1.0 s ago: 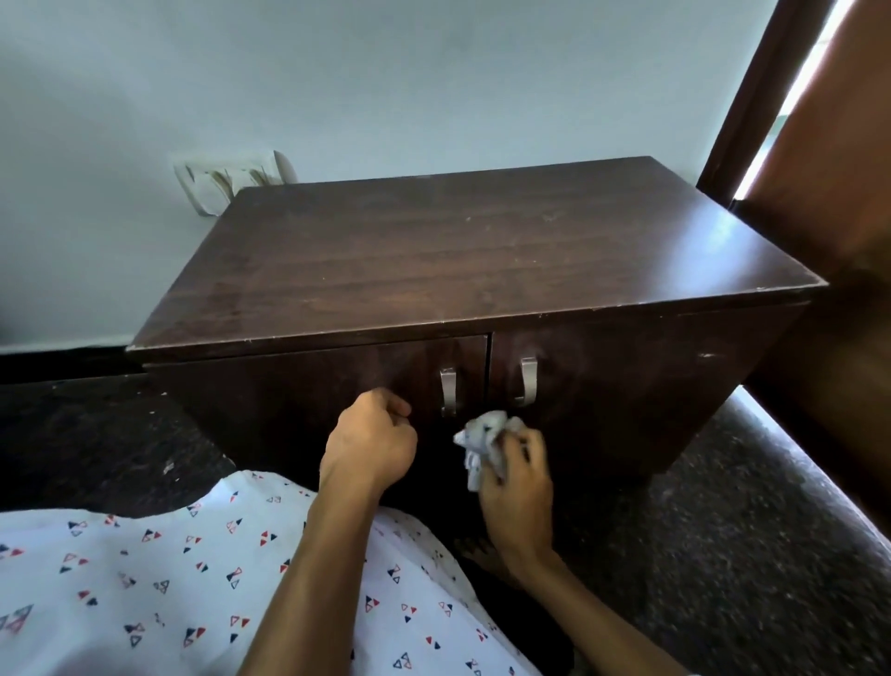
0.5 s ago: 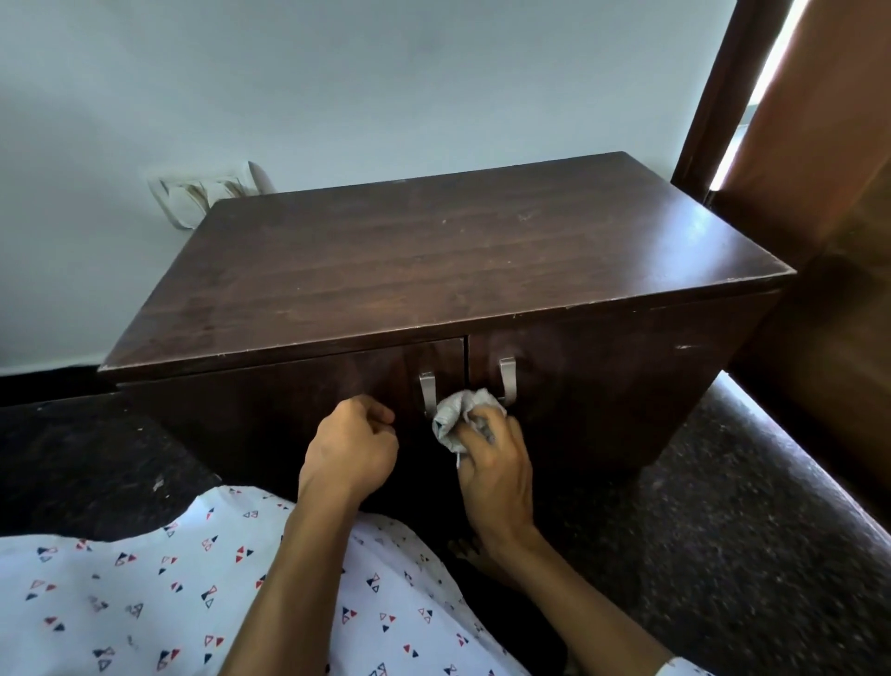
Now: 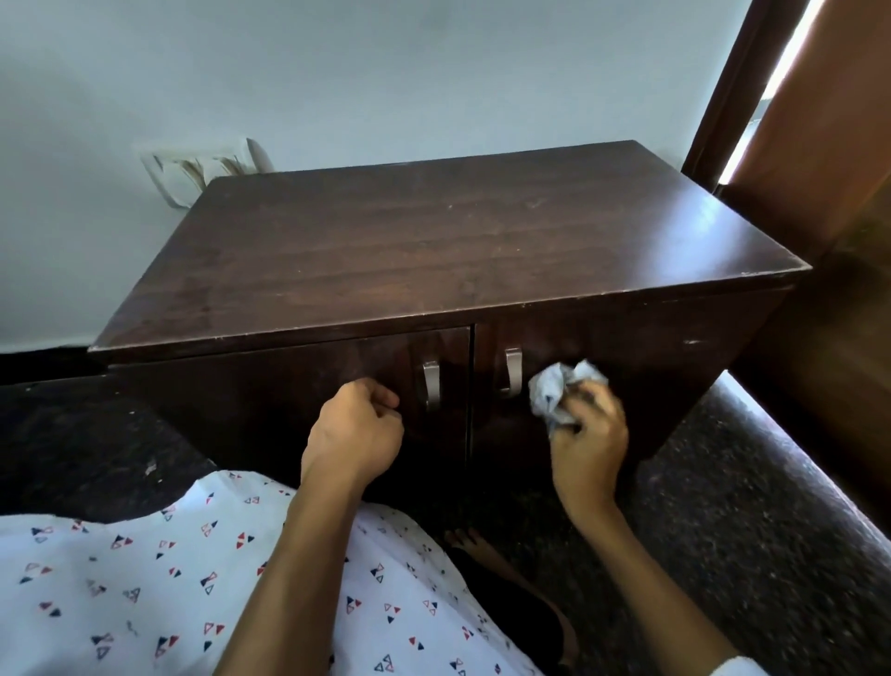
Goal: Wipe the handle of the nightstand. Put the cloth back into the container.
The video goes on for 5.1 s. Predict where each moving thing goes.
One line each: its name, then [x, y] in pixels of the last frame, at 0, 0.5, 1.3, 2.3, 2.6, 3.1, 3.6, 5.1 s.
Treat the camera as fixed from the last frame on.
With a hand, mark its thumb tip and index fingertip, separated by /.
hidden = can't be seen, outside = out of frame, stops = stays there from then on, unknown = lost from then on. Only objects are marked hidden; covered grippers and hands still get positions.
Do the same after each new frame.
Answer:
white checked cloth: [562, 390] [539, 397] [487, 442] [471, 443] [400, 415] [532, 345] [410, 366] [500, 345]
left hand: [381, 413]/[401, 402] [382, 419]/[402, 405] [380, 419]/[401, 404] [384, 419]/[398, 407] [347, 415]/[341, 415] [324, 372]/[331, 390] [354, 357]/[362, 393] [348, 280]/[459, 244]
right hand: [566, 415]/[553, 398] [544, 410]/[533, 393] [478, 432]/[495, 426] [462, 431]/[477, 431] [425, 427]/[408, 431] [521, 332]/[544, 322] [413, 394]/[397, 389] unknown

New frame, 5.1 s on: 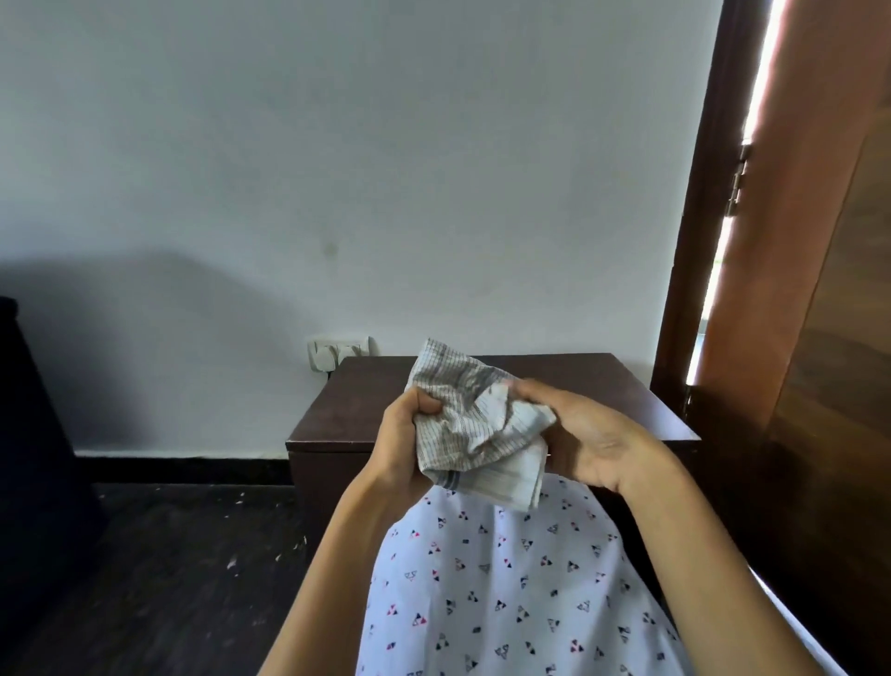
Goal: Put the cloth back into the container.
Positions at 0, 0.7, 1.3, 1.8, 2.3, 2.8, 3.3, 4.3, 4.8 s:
white checked cloth: [476, 422] [416, 407] [298, 545] [224, 596] [181, 658] outside outside stops
left hand: [441, 405]/[468, 398] [373, 383]/[401, 397] [274, 541]/[287, 520] [200, 575]/[213, 603] [164, 674]/[189, 659] outside outside outside outside
right hand: [499, 391]/[481, 412] [436, 421]/[421, 362] [303, 503]/[322, 519] [230, 627]/[233, 554] [215, 661]/[223, 634] outside outside outside outside

